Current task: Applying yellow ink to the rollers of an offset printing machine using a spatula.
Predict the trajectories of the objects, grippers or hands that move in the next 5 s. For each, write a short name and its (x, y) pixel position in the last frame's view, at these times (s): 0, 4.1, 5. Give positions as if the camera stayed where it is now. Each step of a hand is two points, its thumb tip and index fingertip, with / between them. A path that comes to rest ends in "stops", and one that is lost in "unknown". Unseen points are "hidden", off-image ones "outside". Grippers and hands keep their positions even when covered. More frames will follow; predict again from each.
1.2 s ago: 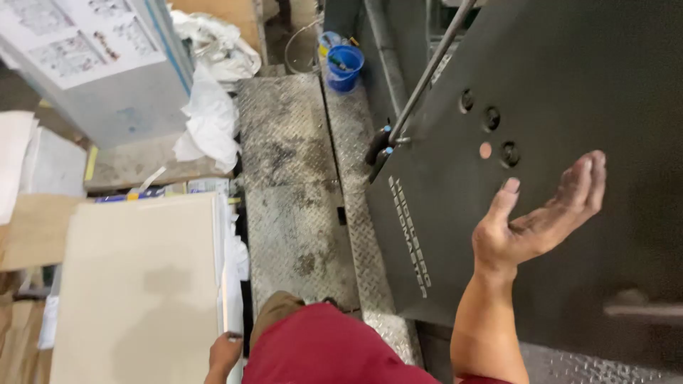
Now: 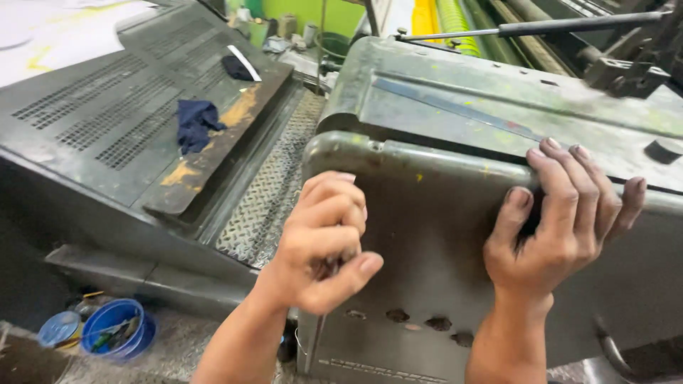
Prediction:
metal wire safety guard: hidden outside (322, 84)
left hand: (374, 263)/(341, 262) outside (289, 177)/(292, 184)

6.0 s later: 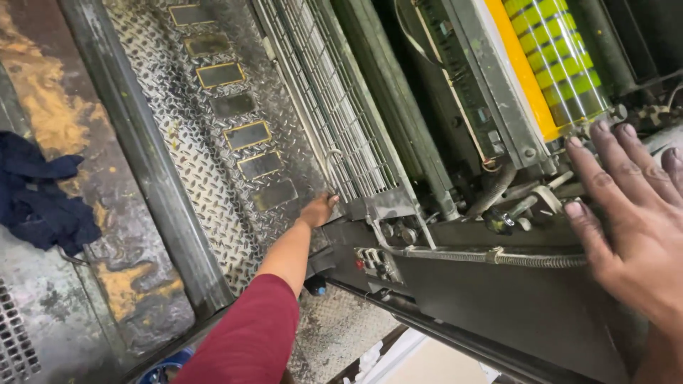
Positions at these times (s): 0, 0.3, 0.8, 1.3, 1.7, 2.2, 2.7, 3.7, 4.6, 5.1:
metal wire safety guard: (334, 112) (322, 91) (322, 91) (322, 91) (322, 91) hidden hidden hidden hidden hidden
left hand: (337, 197)/(326, 192) (326, 279)/(313, 262) outside (271, 315)/(273, 328) (337, 24)/(325, 37) outside outside outside outside outside
right hand: (570, 204)/(576, 139) (576, 199)/(585, 133) (589, 199)/(603, 141) (595, 204)/(610, 155) (586, 181)/(595, 126) (488, 235)/(487, 224) (513, 231)/(543, 174) outside outside outside

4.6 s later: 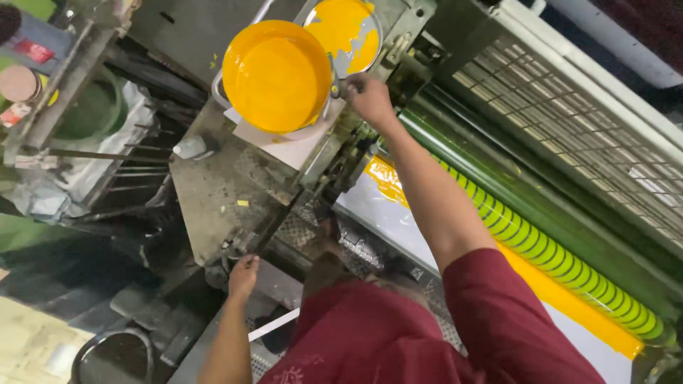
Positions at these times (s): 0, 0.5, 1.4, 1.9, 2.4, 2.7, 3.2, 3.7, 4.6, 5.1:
ink spatula with dark handle: (337, 75) (337, 55) (484, 190) outside outside outside (655, 346) (607, 312) (473, 218) (423, 182)
left hand: (261, 259)/(258, 259) (259, 270)/(256, 271) (277, 229)/(276, 230) (325, 240)/(320, 245) (344, 274)/(337, 271) (345, 273)/(339, 269) (334, 274)/(330, 270) (316, 254)/(313, 254) (262, 221)/(262, 217) (253, 225)/(254, 225)
right hand: (349, 88)/(350, 83) (340, 73)/(341, 83) (457, 207)/(454, 201) outside outside/(657, 371) (646, 371)/(650, 359) (615, 336)/(617, 328) (570, 305)/(573, 302) (464, 233)/(470, 229) (420, 200)/(427, 199)

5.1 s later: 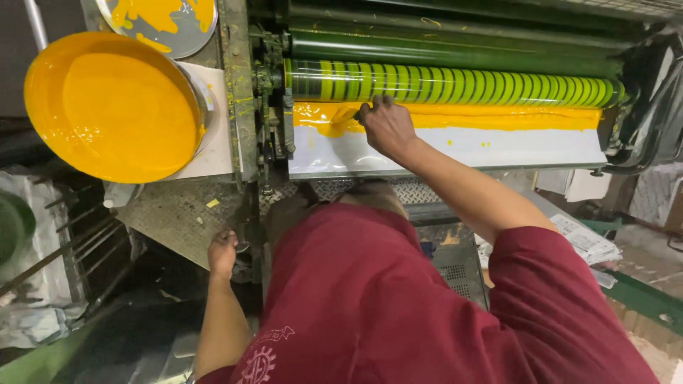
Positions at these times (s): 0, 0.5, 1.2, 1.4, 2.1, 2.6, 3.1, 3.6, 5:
ink spatula with dark handle: (355, 113) (305, 107) (369, 107) (392, 107) (474, 87) (505, 81) (340, 72) (75, 78) (91, 85)
left hand: (232, 232)/(233, 231) (235, 230)/(236, 229) (238, 226)/(236, 225) (244, 224)/(242, 220) (304, 218)/(302, 217) (298, 220)/(296, 221) (247, 213)/(241, 208) (218, 187)/(197, 180) (207, 219)/(196, 214)
right hand: (363, 120)/(368, 114) (315, 103)/(320, 106) (379, 88)/(377, 85) (407, 87)/(407, 86) (484, 79)/(492, 66) (534, 79)/(528, 84) (381, 74)/(371, 58) (94, 54)/(63, 29) (130, 43)/(104, 41)

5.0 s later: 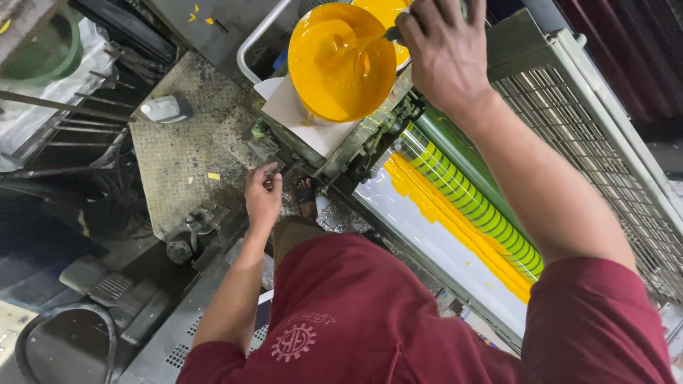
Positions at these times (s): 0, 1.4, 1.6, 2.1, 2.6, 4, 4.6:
ink spatula with dark handle: (374, 41) (406, 66) (359, 47) (355, 51) (369, 41) (318, 16) (310, 25)
left hand: (278, 175)/(274, 165) (282, 173)/(280, 164) (283, 171)/(280, 163) (275, 174)/(272, 166) (273, 167)/(270, 160) (245, 115)/(255, 124) (245, 115)/(253, 122)
right hand: (420, 42)/(413, 30) (450, 78)/(434, 63) (404, 61)/(382, 46) (393, 63)/(375, 45) (415, 56)/(391, 43) (344, 10)/outside (324, 17)/outside

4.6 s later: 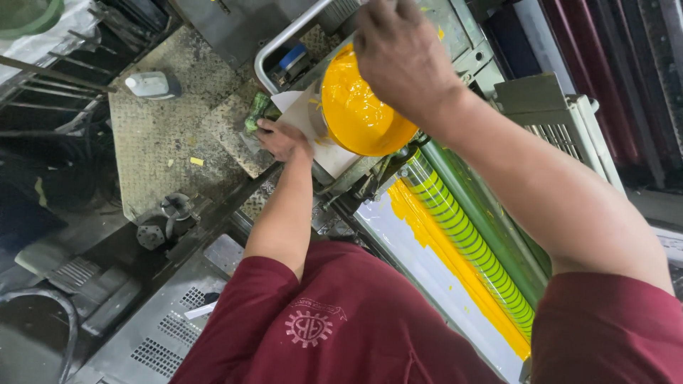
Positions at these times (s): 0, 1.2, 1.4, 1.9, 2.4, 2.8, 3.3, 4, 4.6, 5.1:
ink spatula with dark handle: (357, 59) (376, 97) (372, 103) (388, 66) (401, 61) (415, 78) (408, 83) (381, 98) (396, 105) (388, 101)
right hand: (374, 54)/(382, 38) (394, 121)/(385, 114) (394, 119)/(381, 109) (403, 69)/(398, 67) (408, 65)/(406, 47) (446, 79)/(437, 67) (429, 93)/(429, 79) (413, 111)/(392, 103) (423, 117)/(406, 109) (416, 106)/(400, 99)

